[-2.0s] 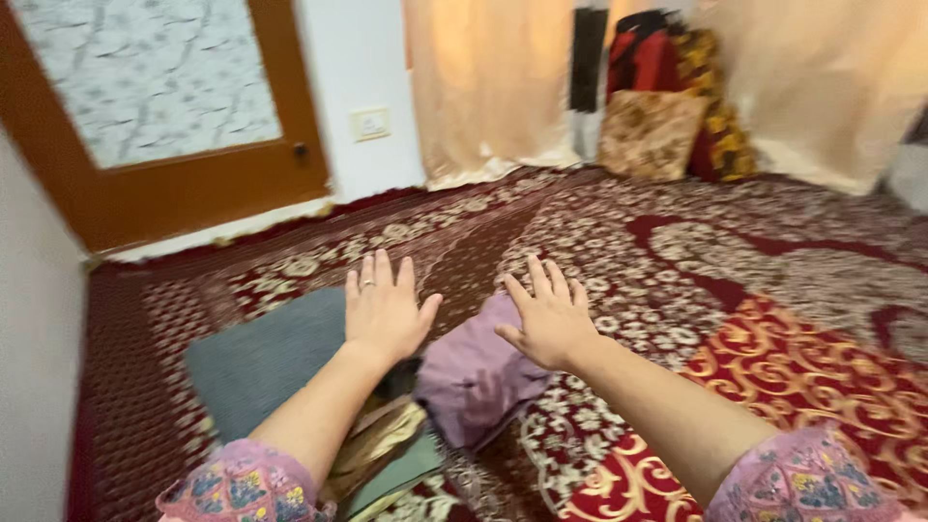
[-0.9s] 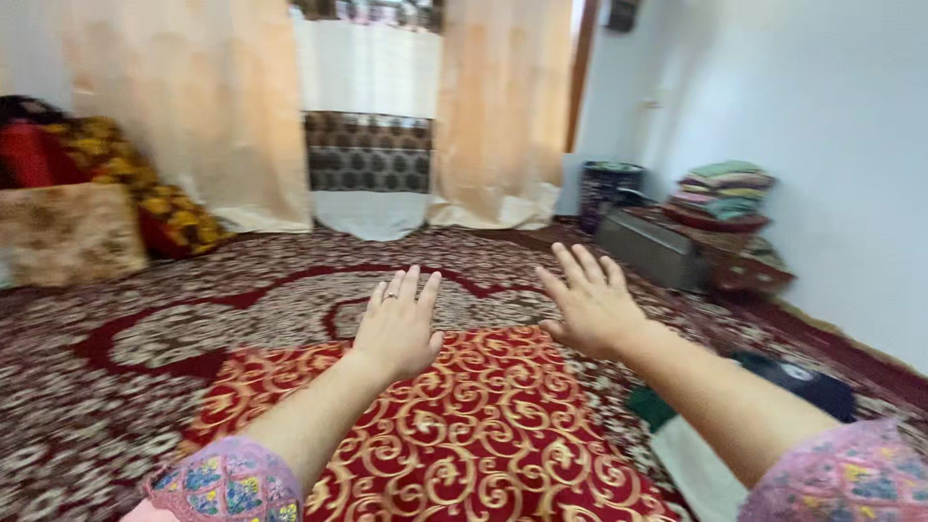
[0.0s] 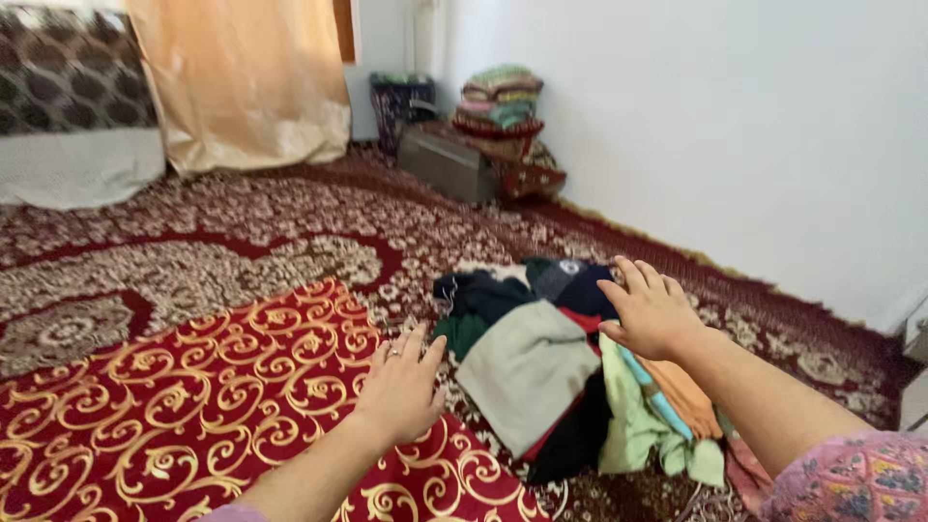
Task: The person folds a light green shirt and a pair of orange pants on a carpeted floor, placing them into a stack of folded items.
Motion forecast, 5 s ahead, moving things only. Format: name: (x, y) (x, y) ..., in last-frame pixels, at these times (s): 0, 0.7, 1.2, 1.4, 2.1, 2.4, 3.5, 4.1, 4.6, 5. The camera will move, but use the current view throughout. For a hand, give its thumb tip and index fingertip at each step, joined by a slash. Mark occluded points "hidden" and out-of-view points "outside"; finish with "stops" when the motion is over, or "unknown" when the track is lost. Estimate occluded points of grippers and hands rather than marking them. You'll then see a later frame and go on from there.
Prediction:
light green garment: (638, 413) (638, 413) (652, 392) (652, 391) (652, 260) (652, 233) (456, 256) (413, 256) (374, 246) (344, 252)
light grey garment: (525, 370) (525, 370) (548, 352) (550, 350) (496, 268) (487, 238) hidden (465, 336) stops
orange pants: (684, 394) (684, 394) (684, 394) (684, 394) (684, 394) (684, 394) (642, 366) (666, 353) (614, 234) (555, 347)
left hand: (442, 392)/(437, 335) (505, 403)/(506, 388) (520, 398)/(521, 395) (528, 380)/(525, 379) (514, 174)/(507, 190) (515, 136)/(510, 135) (476, 141)/(480, 150) (428, 155)/(433, 168) (360, 135)/(361, 146) (301, 147)/(313, 162)
right hand: (606, 329)/(604, 279) (650, 408)/(666, 387) (655, 424)/(669, 407) (649, 430)/(667, 412) (649, 204)/(649, 215) (666, 159)/(666, 172) (646, 342)/(653, 355) (687, 361)/(694, 371) (592, 139)/(580, 140) (577, 227)/(592, 230)

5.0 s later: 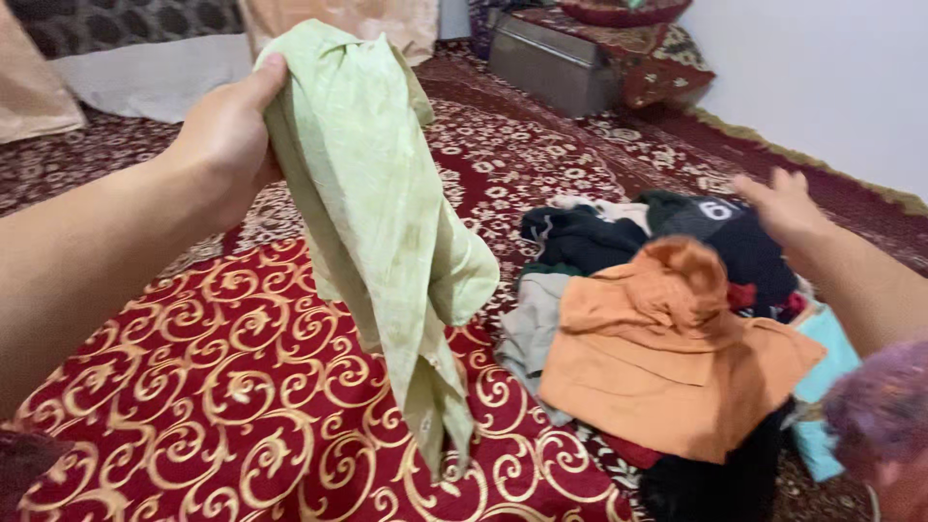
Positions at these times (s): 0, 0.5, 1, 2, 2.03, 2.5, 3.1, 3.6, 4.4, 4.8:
light green garment: (377, 218) (298, 275) (201, 336) outside outside outside outside outside outside outside
orange pants: (670, 355) (674, 348) (584, 362) stops
left hand: (271, 58)/(309, 86) (175, 105)/(228, 121) outside/(44, 226) outside outside outside outside outside outside outside
right hand: (736, 182)/(758, 185) (606, 337)/(615, 306) (280, 312)/(275, 293) (234, 370)/(253, 335) (247, 353)/(270, 323) outside outside outside/(144, 491) (373, 485)/(374, 488) (353, 508)/(355, 508)

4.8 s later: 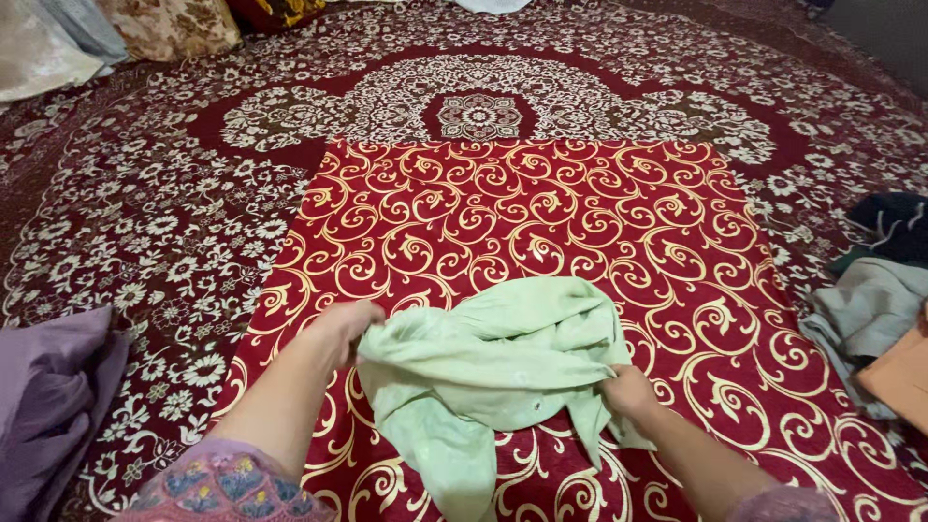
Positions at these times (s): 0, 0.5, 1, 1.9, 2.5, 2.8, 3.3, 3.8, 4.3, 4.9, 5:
light green garment: (490, 370) (470, 318) (420, 130) (491, 334) (489, 347) (484, 343) (489, 345) (492, 346) (465, 296) (442, 293) (444, 293)
left hand: (383, 315)/(381, 321) (312, 231)/(320, 226) (321, 203)/(304, 191) (362, 435)/(380, 422) (427, 484)/(439, 463) (438, 470)/(440, 456) (428, 496)/(446, 490) (458, 450)/(464, 449) (409, 315)/(413, 307) (410, 297)/(422, 268) (404, 297)/(421, 267)
right hand: (598, 384)/(593, 385) (676, 264)/(668, 265) (770, 218)/(745, 195) (789, 434)/(753, 406) (741, 439)/(757, 419) (745, 432)/(777, 429) (766, 418)/(779, 419) (740, 409)/(745, 385) (578, 363)/(575, 332) (522, 280)/(515, 262) (521, 275)/(515, 258)

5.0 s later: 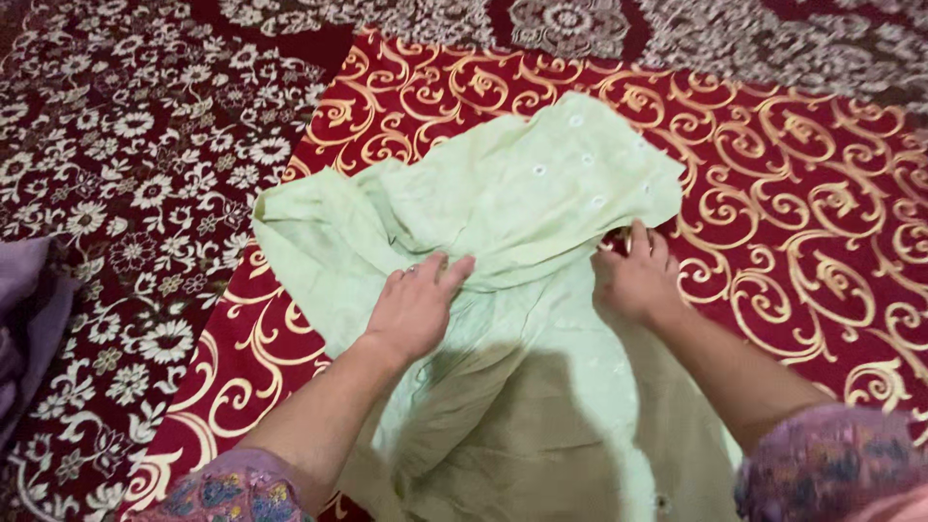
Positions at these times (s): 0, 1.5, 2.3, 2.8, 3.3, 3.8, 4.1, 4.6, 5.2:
light green garment: (493, 304) (494, 346) (591, 450) (573, 438) (551, 449) (531, 451) (526, 439) (536, 446) (539, 448)
left hand: (436, 303)/(465, 262) (489, 243)/(485, 232) (434, 369)/(438, 352) outside/(434, 494) outside outside outside outside outside
right hand: (602, 286)/(595, 259) (571, 245)/(560, 227) outside outside outside outside outside outside outside

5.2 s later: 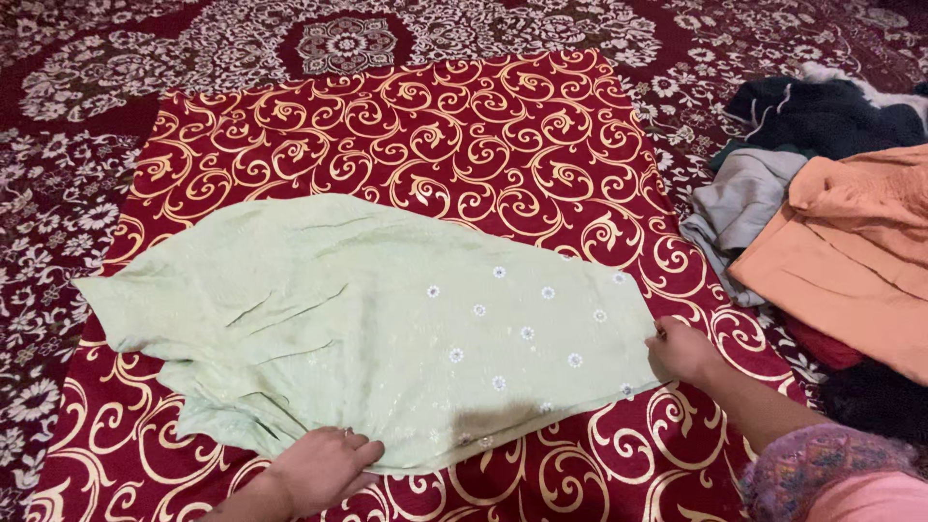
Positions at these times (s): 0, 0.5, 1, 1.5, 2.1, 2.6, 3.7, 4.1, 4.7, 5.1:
light green garment: (370, 331) (369, 331) (372, 335) (377, 330) (377, 319) (344, 299) (342, 311) (369, 340) (376, 359) (376, 356)
left hand: (372, 481)/(367, 462) (365, 472)/(380, 452) (376, 482)/(382, 466) (332, 476)/(339, 458) (303, 364)/(299, 356) (247, 292)/(236, 274) (250, 301)/(260, 284) (154, 358)/(164, 343) (118, 435)/(148, 426) (194, 376)/(220, 321)
right hand: (649, 340)/(658, 333) (650, 341)/(642, 305) (642, 343)/(634, 322) (654, 337)/(649, 317) (542, 310)/(543, 289) (399, 221)/(411, 205) (393, 272)/(383, 262) (450, 308)/(439, 295) (463, 343)/(448, 320) (425, 359)/(394, 316)

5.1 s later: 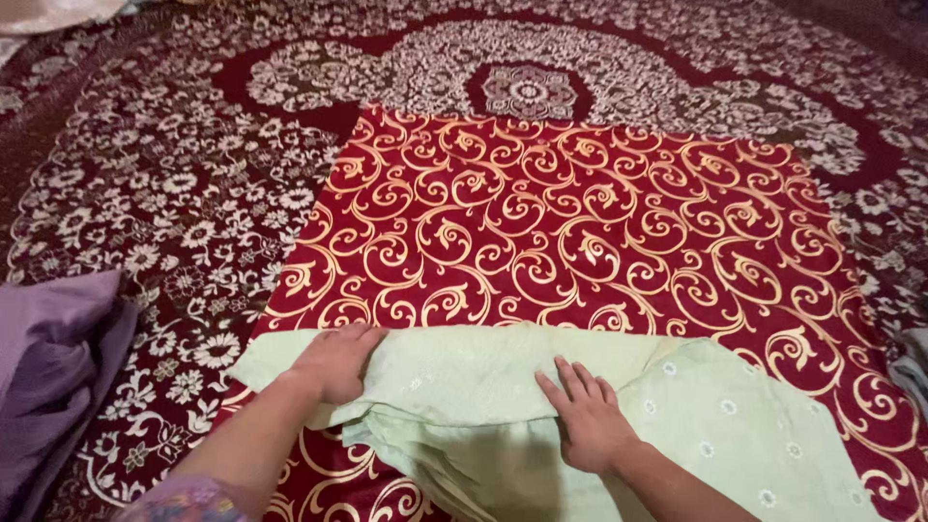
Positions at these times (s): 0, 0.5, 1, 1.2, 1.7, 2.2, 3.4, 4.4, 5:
light green garment: (529, 413) (530, 420) (530, 430) (529, 431) (528, 433) (526, 437) (548, 431) (664, 460) (659, 448)
left hand: (351, 376)/(381, 327) (354, 407)/(366, 362) (303, 408)/(297, 396) (346, 411)/(358, 372) (369, 454)/(399, 423) (343, 487)/(318, 477) (378, 369)/(373, 355) (561, 440)/(562, 380) (573, 475)/(580, 408)
right hand: (569, 429)/(542, 372) (572, 427)/(543, 371) (575, 417)/(559, 390) (582, 421)/(566, 388) (583, 431)/(573, 409) (587, 439)/(566, 406) (430, 424)/(444, 384) (770, 402)/(720, 395) (767, 450)/(814, 433)

